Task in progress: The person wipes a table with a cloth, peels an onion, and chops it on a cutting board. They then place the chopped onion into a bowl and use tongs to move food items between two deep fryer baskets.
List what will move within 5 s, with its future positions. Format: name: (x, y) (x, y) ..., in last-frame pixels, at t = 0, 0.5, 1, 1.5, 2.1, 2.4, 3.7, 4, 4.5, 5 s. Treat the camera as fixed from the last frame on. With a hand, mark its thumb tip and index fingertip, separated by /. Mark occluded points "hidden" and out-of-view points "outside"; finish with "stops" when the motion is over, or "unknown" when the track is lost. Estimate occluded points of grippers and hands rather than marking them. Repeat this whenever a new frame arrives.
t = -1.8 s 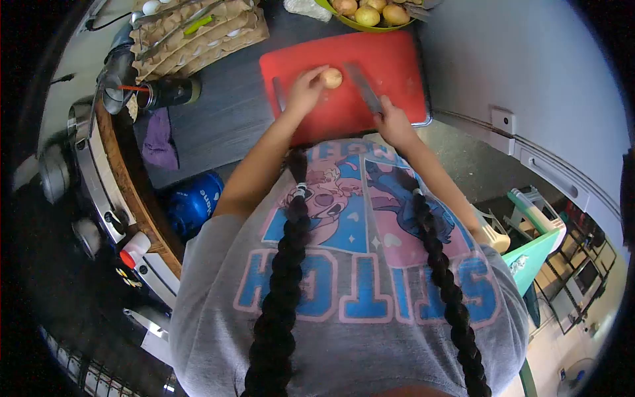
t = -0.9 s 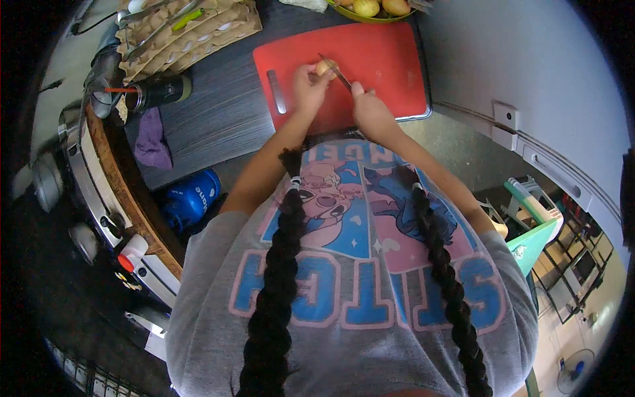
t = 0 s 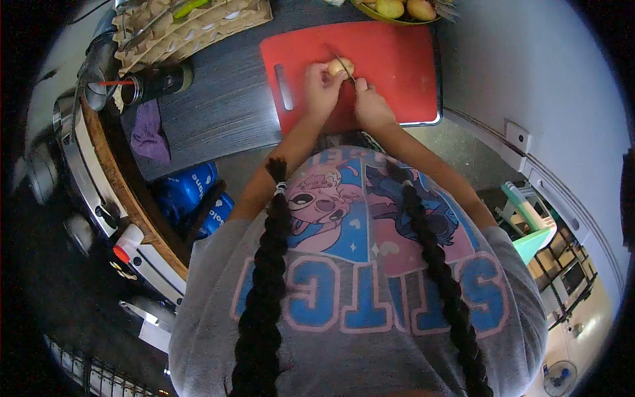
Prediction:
kitchen knife: (346, 70) (350, 71) (367, 93) (429, 101) (422, 109) (438, 120) (358, 188) (269, 333) (258, 347) (260, 349)
onion (half once cut): (339, 67) (344, 68) (336, 63) (348, 56) (368, 70) (365, 82) (337, 200) (264, 332) (253, 347) (258, 350)
onion half: hidden hidden (376, 76) (376, 76) (376, 76) (397, 84) hidden hidden hidden hidden
left hand: (345, 70)/(330, 64) (345, 71)/(333, 64) (335, 62)/(331, 54) (341, 52)/(344, 44) (360, 70)/(363, 54) (401, 93)/(405, 76) (336, 185)/(330, 169) (264, 321)/(255, 308) (254, 340)/(248, 337) (261, 342)/(253, 339)
right hand: (361, 93)/(361, 85) (364, 91)/(364, 85) (382, 119)/(382, 110) (429, 121)/(435, 116) (431, 133)/(435, 124) (444, 143)/(449, 133) (387, 200)/(376, 177) (284, 332)/(261, 326) (262, 345)/(249, 346) (270, 349)/(255, 347)

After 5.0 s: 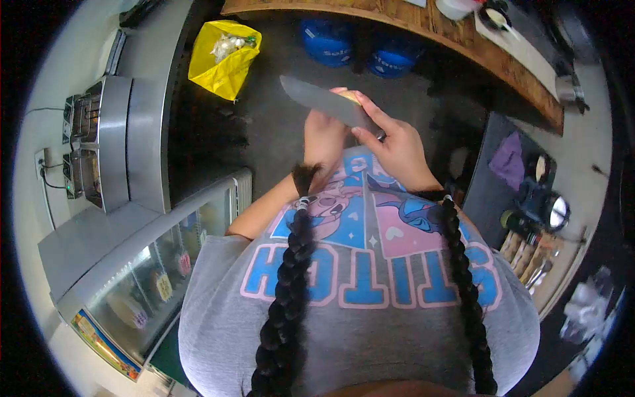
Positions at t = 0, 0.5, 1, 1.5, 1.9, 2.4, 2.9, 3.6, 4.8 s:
kitchen knife: (332, 104) outside (196, 4) (147, 70) (155, 47) (180, 54) (172, 67) (144, 84) (135, 70)
onion (half once cut): (349, 97) outside (185, 21) (148, 77) (131, 72) (153, 74) (153, 82) (147, 75) (135, 80)
left hand: (349, 107)/(345, 89) outside (191, 25)/(199, 18) (159, 77)/(160, 73) (136, 77)/(144, 65) (155, 81)/(160, 74) (161, 82)/(162, 83) (160, 73)/(156, 77) (148, 80)/(140, 80)
right hand: (356, 129)/(361, 91) outside outside/(214, 10) (153, 59)/(163, 66) (159, 36)/(166, 42) (181, 49)/(179, 50) (173, 57)/(181, 56) (152, 69)/(145, 72) (141, 59)/(144, 65)

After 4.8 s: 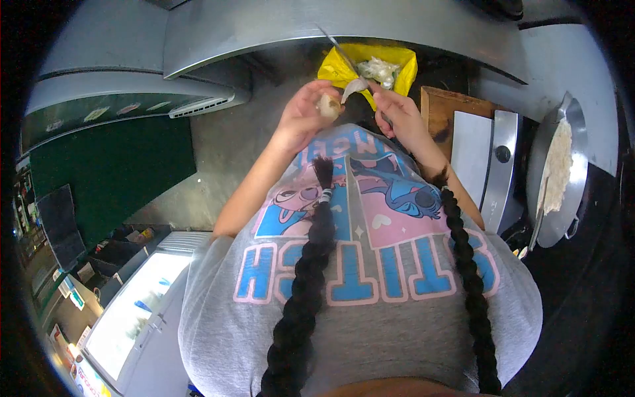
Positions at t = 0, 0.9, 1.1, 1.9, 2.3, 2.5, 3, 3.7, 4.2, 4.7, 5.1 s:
kitchen knife: (353, 67) (369, 69) (362, 77) (313, 103) (314, 86) (340, 82) (336, 78) (317, 89) (321, 90) (352, 74) (366, 79)
onion (half once cut): (329, 105) (314, 110) (311, 111) (323, 97) (323, 100) (329, 106) (332, 97) (331, 106) (333, 105) (336, 104) (313, 93)
left hand: (328, 118)/(332, 81) (314, 106)/(311, 98) (310, 110)/(309, 99) (323, 108)/(327, 89) (324, 107)/(323, 90) (324, 105)/(331, 90) (332, 101)/(331, 88) (335, 114)/(333, 100) (338, 110)/(335, 96) (338, 119)/(334, 91) (307, 92)/(317, 78)
right hand: (373, 94)/(361, 83) (382, 77)/(378, 64) (373, 82)/(382, 70) (334, 118)/(332, 91) (338, 104)/(333, 93) (357, 89)/(354, 107) (354, 90)/(350, 106) (346, 109)/(335, 92) (349, 111)/(340, 89) (369, 82)/(349, 92) (379, 77)/(371, 91)

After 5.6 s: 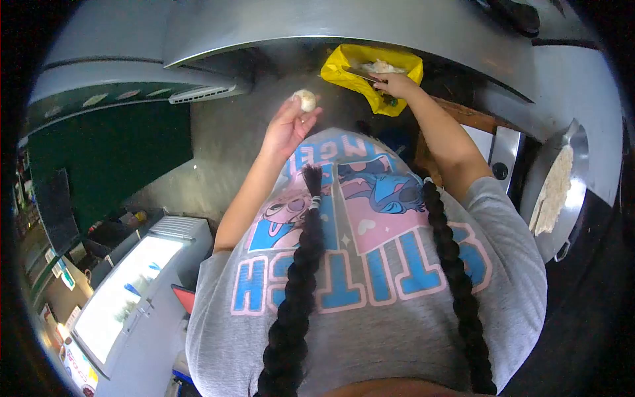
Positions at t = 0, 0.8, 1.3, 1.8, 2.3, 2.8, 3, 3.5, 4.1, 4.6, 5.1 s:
kitchen knife: (364, 75) (289, 127) (285, 107) (297, 81) (282, 111) (297, 87) (294, 88) (367, 69) (389, 69) (451, 101) (508, 185)
onion (half once cut): (304, 100) (298, 113) (295, 115) (291, 117) (294, 113) (308, 107) (300, 107) (355, 105) (333, 84) (401, 109) (500, 147)
left hand: (291, 96)/(306, 92) (287, 110)/(301, 106) (289, 106)/(300, 94) (282, 105)/(307, 92) (279, 99)/(299, 94) (317, 108)/(309, 91) (308, 110)/(302, 92) (365, 111)/(364, 92) (339, 91)/(340, 70) (413, 88)/(415, 95) (511, 142)/(509, 144)
right hand: (374, 85)/(369, 70) (312, 135)/(309, 100) (307, 123)/(306, 99) (324, 102)/(316, 95) (307, 129)/(303, 101) (320, 108)/(315, 102) (320, 107)/(315, 102) (395, 93)/(383, 89) (396, 81)/(410, 72) (447, 134)/(470, 109) (502, 204)/(509, 206)

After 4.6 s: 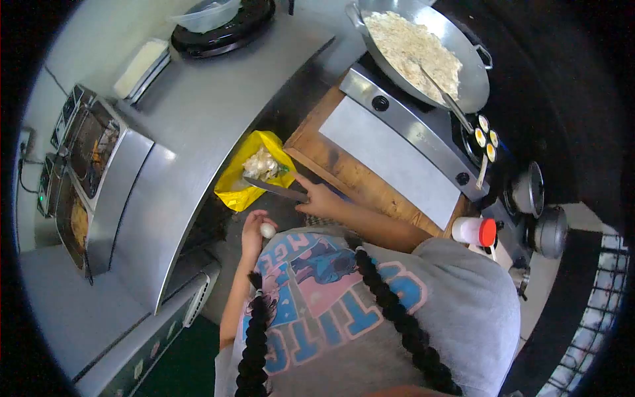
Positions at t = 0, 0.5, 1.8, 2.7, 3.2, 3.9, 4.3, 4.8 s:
kitchen knife: (278, 190) (429, 123) (452, 334) outside outside outside stops
onion (half once cut): (267, 229) (346, 150) hidden outside outside outside stops
black stove knob: (380, 103) (380, 103) (412, 93) hidden hidden hidden hidden hidden
left hand: (256, 211)/(264, 210) (350, 131)/(351, 134) (454, 136)/(451, 124) outside outside outside stops
right hand: (300, 210)/(295, 170) (409, 162)/(416, 153) (414, 335)/(417, 339) outside outside stops

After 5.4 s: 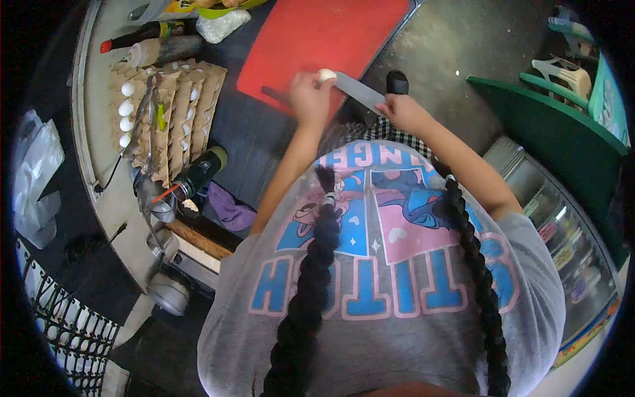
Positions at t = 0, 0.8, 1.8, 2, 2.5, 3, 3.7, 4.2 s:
kitchen knife: (359, 92) (338, 68) (364, 99) (429, 26) hidden hidden hidden hidden
left hand: (331, 78)/(321, 75) (323, 78)/(322, 76) (334, 79)/(315, 72) (343, 72)/(328, 57) outside unknown
right hand: (377, 103)/(388, 105) (361, 82)/(370, 81) (386, 110)/(396, 113) (423, 69)/(420, 55) (519, 16)/outside unknown

